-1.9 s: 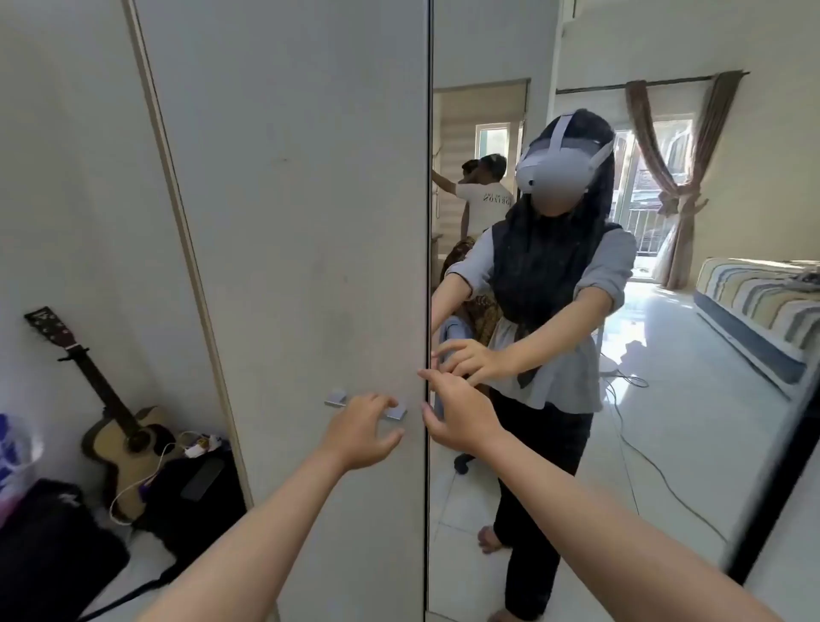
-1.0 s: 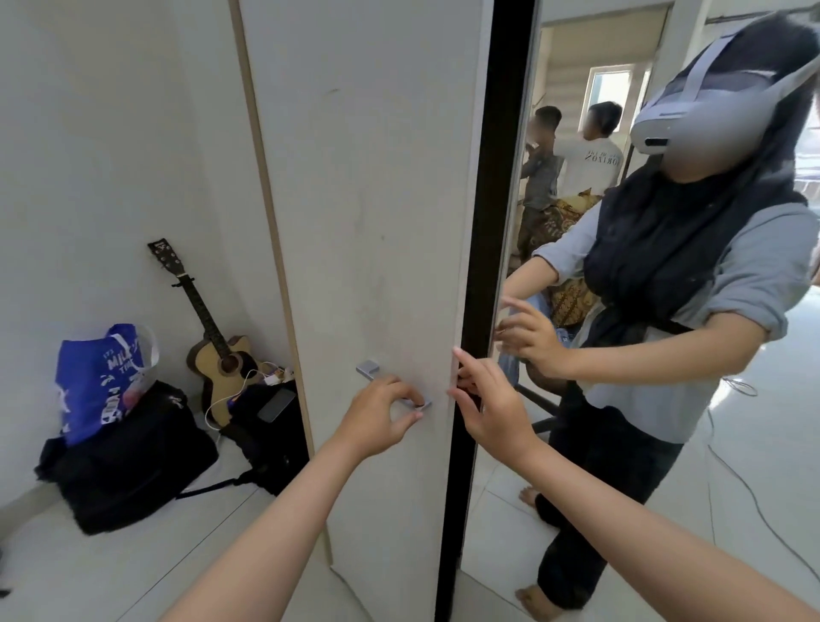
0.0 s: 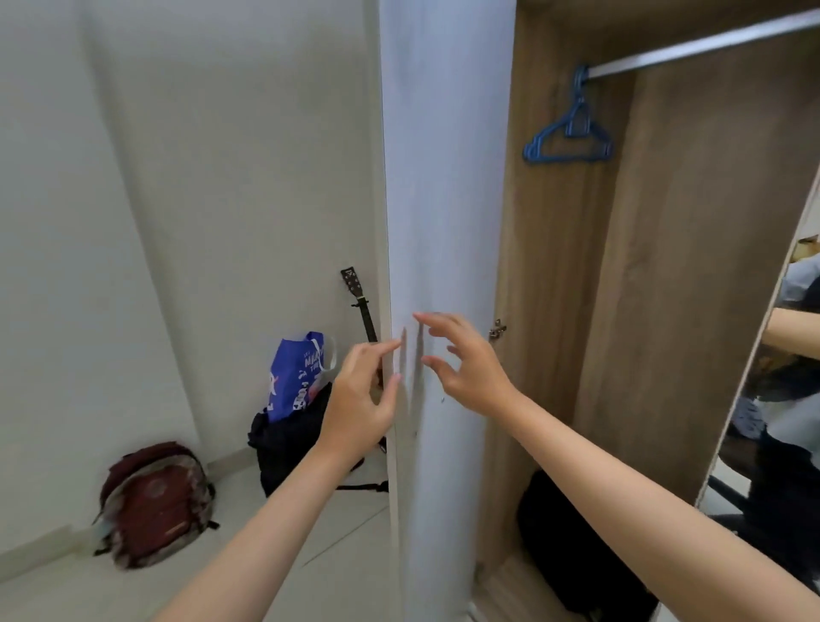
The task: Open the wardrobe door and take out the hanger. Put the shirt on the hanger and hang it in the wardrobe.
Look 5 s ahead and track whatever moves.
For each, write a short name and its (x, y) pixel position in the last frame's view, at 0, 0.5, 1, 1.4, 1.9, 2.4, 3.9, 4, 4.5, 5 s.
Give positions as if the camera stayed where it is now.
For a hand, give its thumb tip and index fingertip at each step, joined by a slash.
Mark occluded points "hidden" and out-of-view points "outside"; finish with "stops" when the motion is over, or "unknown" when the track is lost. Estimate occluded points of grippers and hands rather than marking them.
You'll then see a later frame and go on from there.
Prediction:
white wardrobe door: (442, 295) (411, 250) (410, 237) (402, 231) (443, 113) (443, 113) (443, 113) (443, 113) (443, 113) hidden
blue plastic hanger: (571, 136) (571, 136) (571, 136) (571, 136) (571, 136) (567, 127) (580, 116) (578, 121) (536, 155) (41, 312)
left hand: (399, 374)/(401, 340) (338, 321)/(322, 268) (323, 303)/(300, 247) (326, 300)/(300, 249) (449, 239)/(436, 198) (541, 159)/(545, 118) (512, 148)/(522, 121) (501, 153)/(509, 126) (374, 229)/(362, 187) unknown
right hand: (424, 357)/(414, 314) (352, 315)/(355, 258) (339, 302)/(339, 242) (344, 289)/(341, 248) (473, 220)/(481, 191) (539, 162)/(563, 118) (531, 142)/(549, 91) (521, 147)/(541, 98) (408, 209)/(413, 148) outside

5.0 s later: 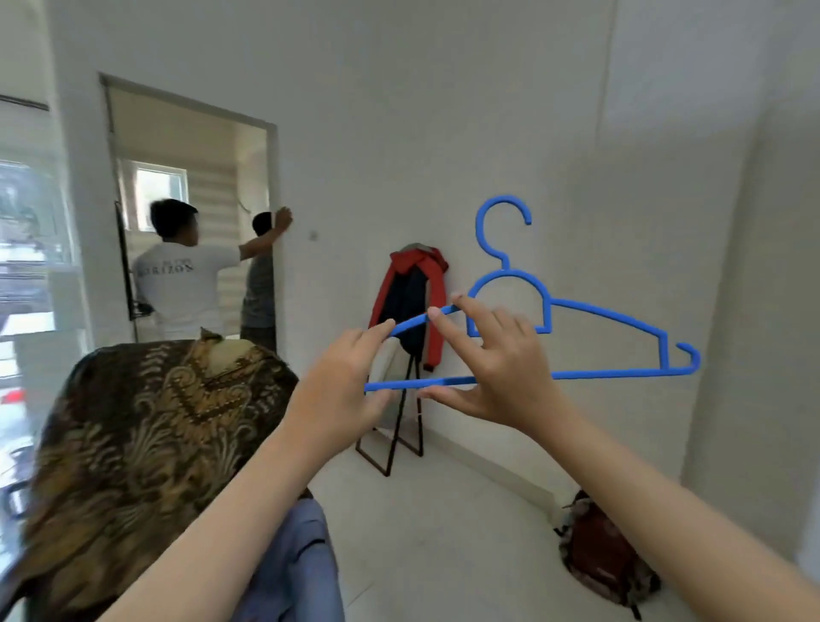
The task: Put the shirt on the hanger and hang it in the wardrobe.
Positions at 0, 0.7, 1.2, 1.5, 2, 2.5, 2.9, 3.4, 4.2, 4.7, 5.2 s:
blue plastic hanger: (512, 331) (234, 351) (239, 334) (242, 331) (241, 338) (245, 335) (258, 334) (257, 338) (205, 326) (179, 311) (176, 299)
brown batik shirt: (160, 455) (160, 455) (160, 455) (160, 455) (178, 438) (170, 439) (173, 434) (173, 432) (160, 408) (151, 397) (136, 381)
left hand: (394, 389)/(394, 315) (159, 393)/(155, 349) (168, 374)/(155, 341) (170, 373)/(170, 349) (152, 367)/(157, 368) (164, 377)/(161, 371) (195, 356)/(193, 354) (178, 348)/(177, 346) (155, 325)/(169, 314) (146, 326)/(160, 312) (143, 289)/(156, 277)
right hand: (417, 382)/(436, 308) (270, 378)/(279, 332) (268, 360)/(283, 331) (272, 356)/(289, 331) (271, 363)/(290, 340) (270, 363)/(290, 336) (285, 360)/(303, 339) (286, 363)/(303, 342) (232, 353)/(248, 325) (203, 339)/(222, 308) (199, 327)/(217, 289)

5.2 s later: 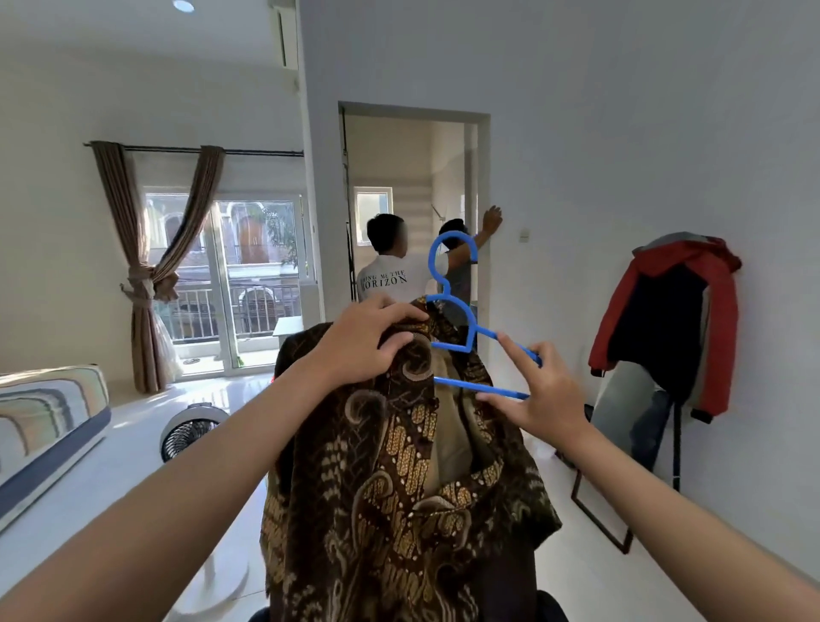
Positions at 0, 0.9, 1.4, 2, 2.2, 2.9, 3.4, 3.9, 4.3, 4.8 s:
blue plastic hanger: (448, 346) (415, 366) (398, 382) (408, 372) (412, 360) (442, 396) (573, 534) hidden hidden hidden
brown batik shirt: (404, 481) (368, 511) (382, 513) (395, 507) (404, 505) (428, 532) outside hidden hidden hidden
left hand: (410, 333)/(425, 313) (373, 345)/(392, 335) (347, 352)/(371, 340) (359, 348)/(385, 339) (362, 346)/(387, 331) (396, 375)/(416, 355) (445, 473)/(482, 456) unknown
right hand: (478, 392)/(501, 328) (468, 474)/(467, 456) (531, 430)/(525, 411) (541, 378)/(538, 365) (515, 390)/(512, 376) (487, 376)/(482, 356) (617, 486)/(606, 458) unknown

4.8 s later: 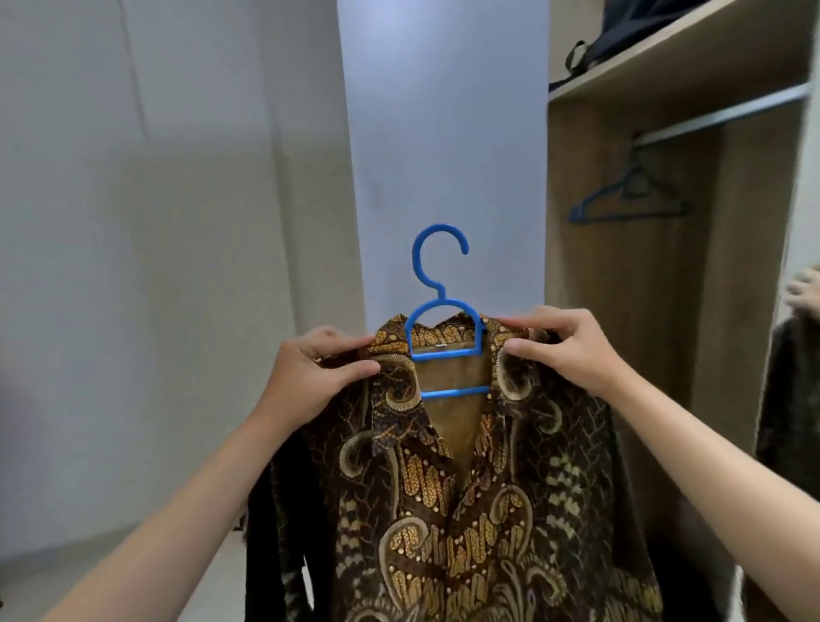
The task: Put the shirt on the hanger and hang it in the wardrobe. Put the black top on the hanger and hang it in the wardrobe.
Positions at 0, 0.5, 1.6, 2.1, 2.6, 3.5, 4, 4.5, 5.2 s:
blue plastic hanger: (446, 354) (535, 297) (631, 207) (707, 161) (717, 176) stops
blue plastic hanger: (633, 196) (633, 196) (633, 196) (633, 196) (633, 196) (619, 198) (620, 197) (622, 193) (616, 173)
brown batik shirt: (448, 487) (535, 374) (594, 265) (660, 231) (673, 240) (655, 260) stops
left hand: (379, 367)/(376, 336) (485, 296)/(489, 279) (599, 195)/(605, 187) (670, 149)/(675, 144) (684, 169)/(691, 161) (599, 209)/(601, 195) (586, 212)/(591, 189) (589, 209)/(591, 189) (577, 192)/(575, 174)
right hand: (505, 344)/(496, 319) (566, 286)/(568, 262) (654, 200)/(662, 180) (737, 151)/(750, 128) (743, 168)/(755, 149) (630, 200)/(636, 194) (613, 219)/(618, 170) (607, 217)/(619, 169) (601, 197)/(612, 147)

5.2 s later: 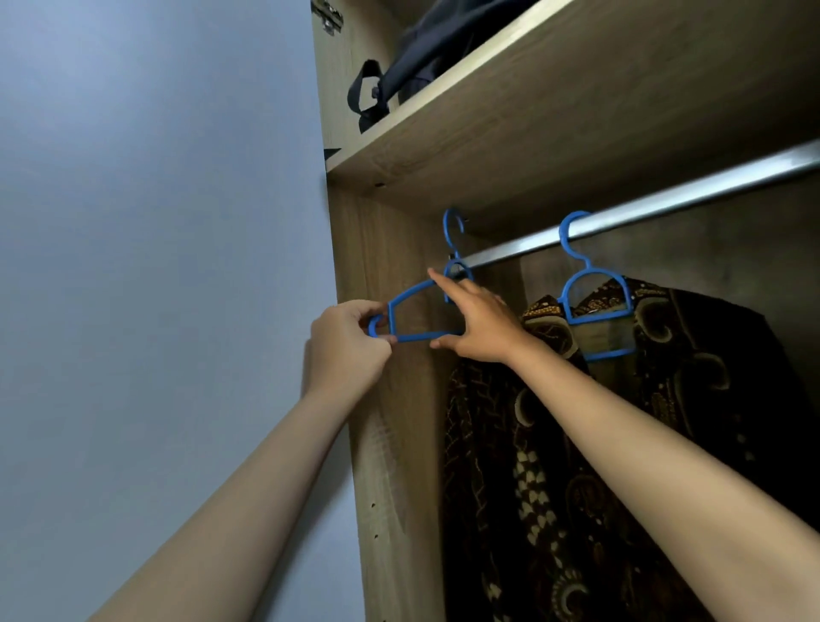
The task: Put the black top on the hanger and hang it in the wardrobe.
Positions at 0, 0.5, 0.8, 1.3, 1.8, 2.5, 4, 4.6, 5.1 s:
blue plastic hanger: (446, 303) (341, 370) (176, 479) hidden hidden hidden hidden hidden hidden
left hand: (393, 332)/(383, 300) (212, 431)/(208, 384) outside unknown
right hand: (428, 340)/(431, 264) (312, 419)/(336, 307) (127, 532)/(228, 365) unknown

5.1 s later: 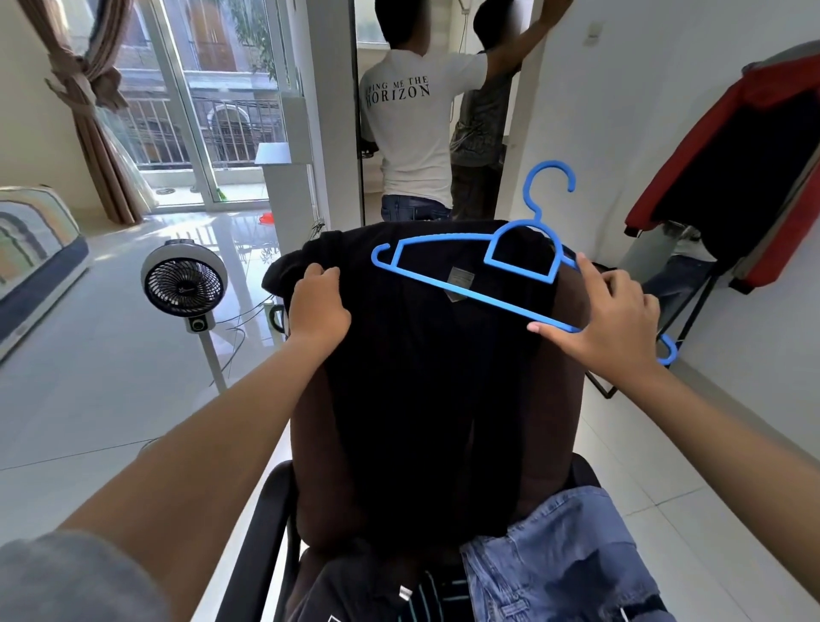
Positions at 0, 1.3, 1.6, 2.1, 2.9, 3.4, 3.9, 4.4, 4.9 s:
blue plastic hanger: (519, 274) (543, 270) (518, 274) (505, 297) (485, 351) (468, 358) (500, 335) (548, 313) (426, 389)
black top: (416, 359) (424, 367) (413, 412) (400, 469) (392, 471) (389, 477) (395, 490) (411, 529) outside
left hand: (330, 305)/(336, 278) (343, 282)/(352, 268) (344, 362)/(356, 351) (345, 360)/(352, 344) (311, 358)/(337, 335) (298, 355)/(320, 333) (295, 326)/(330, 299) (286, 305)/(339, 259) (298, 409)/(376, 306)
right hand: (533, 321)/(582, 262) (550, 315)/(610, 262) (530, 321)/(584, 265) (513, 345)/(567, 293) (498, 396)/(543, 339) (485, 403)/(527, 341) (521, 386)/(573, 321) (574, 372)/(645, 282) (477, 463)/(559, 352)

